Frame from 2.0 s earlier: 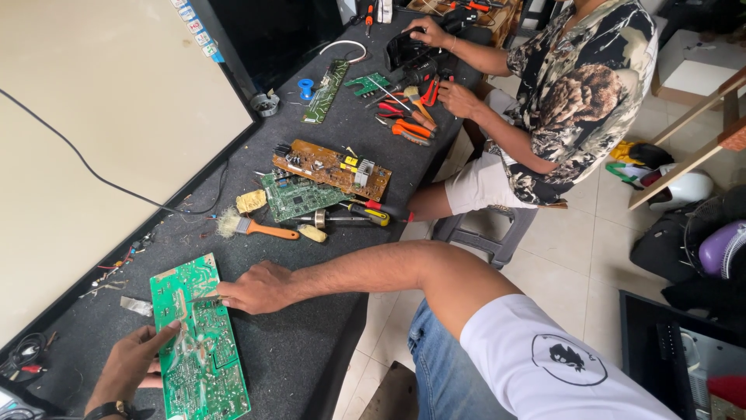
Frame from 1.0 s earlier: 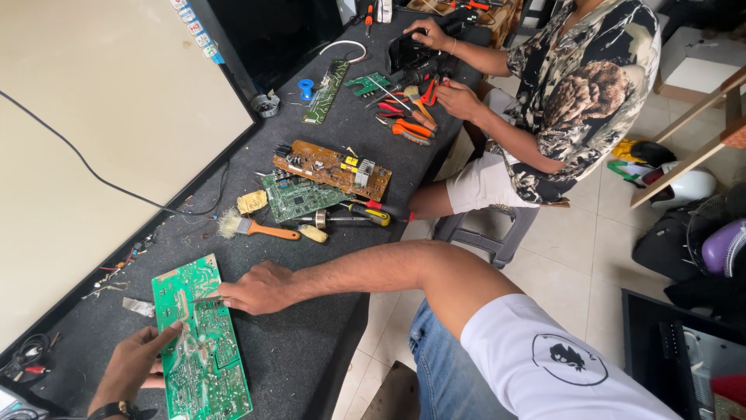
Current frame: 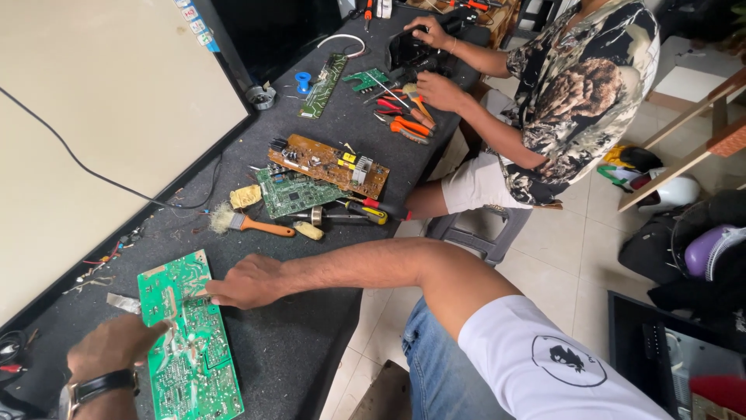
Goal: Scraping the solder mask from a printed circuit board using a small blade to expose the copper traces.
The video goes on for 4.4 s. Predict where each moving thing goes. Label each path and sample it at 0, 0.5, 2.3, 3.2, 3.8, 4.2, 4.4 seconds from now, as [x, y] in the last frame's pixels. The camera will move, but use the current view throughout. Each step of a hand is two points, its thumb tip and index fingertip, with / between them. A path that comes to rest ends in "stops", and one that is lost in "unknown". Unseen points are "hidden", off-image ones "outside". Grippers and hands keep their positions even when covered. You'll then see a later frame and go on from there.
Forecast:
long green circuit board: [188, 338] [179, 325] [179, 325] [179, 325] [179, 325] [232, 335] [236, 341]
small metal scraper blade: [198, 295] [197, 294] [217, 250] [195, 293] [194, 257] [201, 270] [218, 276]
left hand: [168, 317]/[147, 355] [389, 353]/[392, 350] [502, 336]/[515, 330] [467, 337]/[465, 326] [167, 237]/[160, 258] [187, 262]/[181, 278] [191, 269]/[196, 289]
right hand: [217, 302]/[221, 289] [219, 285]/[220, 278] [236, 265]/[251, 242] [203, 293]/[240, 279] [205, 256]/[209, 260] [208, 269]/[224, 262] [225, 271]/[237, 265]

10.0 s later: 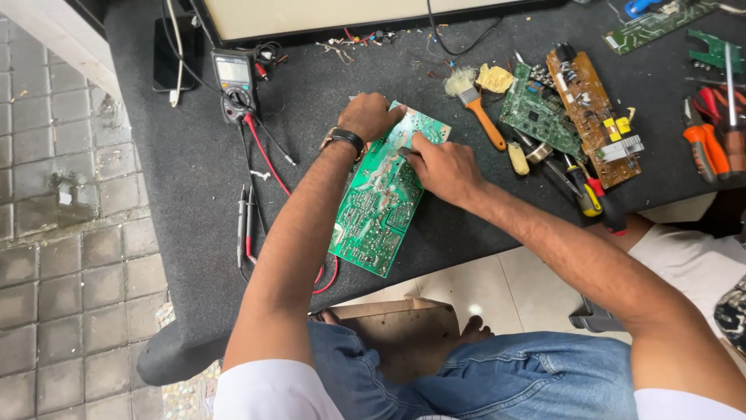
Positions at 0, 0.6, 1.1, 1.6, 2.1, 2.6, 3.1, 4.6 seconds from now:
long green circuit board: [387, 190] [375, 202] [395, 175] [389, 179] [390, 177] [390, 179] stops
left hand: [407, 111]/[392, 123] [399, 119]/[372, 145] [420, 110]/[390, 135] stops

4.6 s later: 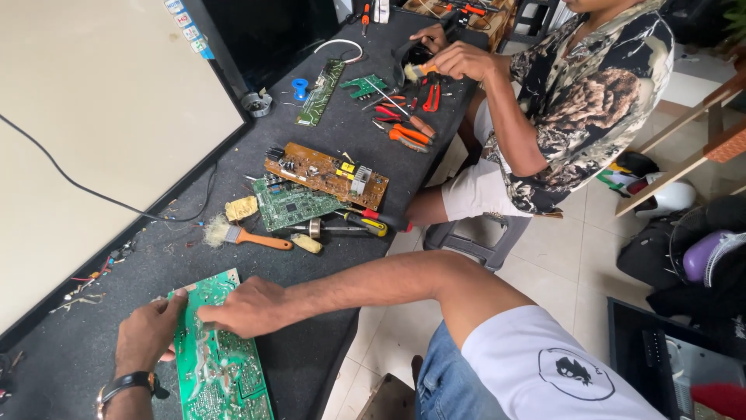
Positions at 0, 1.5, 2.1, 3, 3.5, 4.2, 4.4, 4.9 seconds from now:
long green circuit board: [219, 354] [218, 350] [226, 362] [228, 356] [232, 355] stops
small metal scraper blade: [209, 325] [214, 339] [217, 327] [212, 317] [212, 314] [207, 302] [207, 320] [212, 320]
left hand: [184, 288]/[184, 322] [182, 288]/[183, 317] [184, 288]/[184, 313] [183, 288]/[189, 308] [185, 287]/[190, 305] [186, 283]/[187, 297] stops
right hand: [218, 322]/[216, 321] [223, 341]/[218, 332] [225, 329]/[208, 319] [218, 319]/[225, 310] [219, 313]/[224, 303] [216, 304]/[222, 293] [215, 321]/[220, 313] [221, 323]/[226, 313]

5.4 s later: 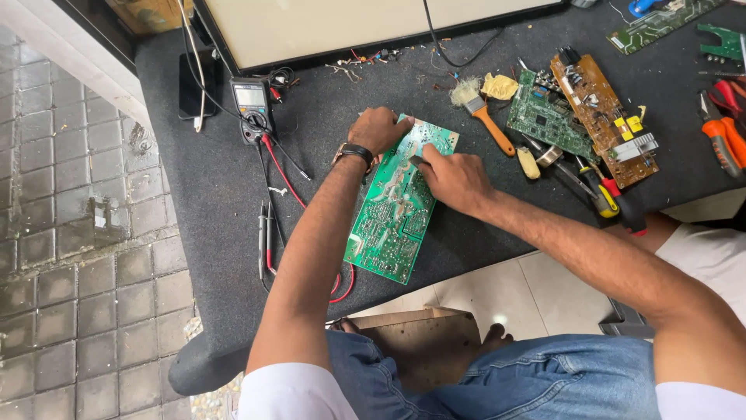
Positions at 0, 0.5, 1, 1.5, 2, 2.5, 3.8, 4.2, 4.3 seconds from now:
small metal scraper blade: [415, 160] [419, 157] [421, 149] [425, 144] [421, 146] [422, 142] [417, 155] [416, 162] [418, 149]
right hand: [419, 168]/[430, 164] [422, 166]/[433, 164] [424, 157]/[435, 153] [428, 151]/[440, 148] [426, 153]/[436, 149] [426, 150]/[436, 144] [421, 163]/[431, 158] [421, 168]/[432, 163] [423, 157]/[434, 153]

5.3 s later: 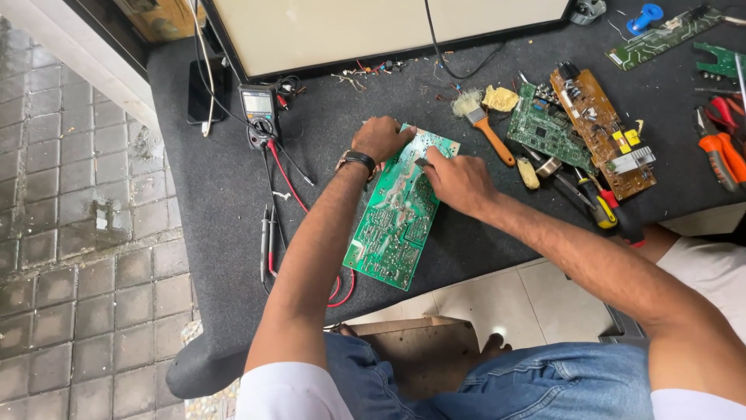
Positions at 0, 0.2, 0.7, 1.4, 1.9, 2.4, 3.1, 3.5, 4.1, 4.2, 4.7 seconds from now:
small metal scraper blade: [421, 162] [423, 158] [423, 156] [421, 163] [416, 175] [414, 179] [421, 164] [418, 172] [417, 169] [424, 154] [422, 159]
right hand: [424, 170]/[433, 166] [426, 166]/[435, 163] [427, 164]/[436, 161] [423, 170]/[434, 166] [420, 181]/[429, 178] [418, 185]/[431, 183] [425, 170]/[438, 165] [423, 178]/[433, 175] [422, 175]/[430, 173] [428, 161]/[438, 157] [427, 164]/[435, 162]

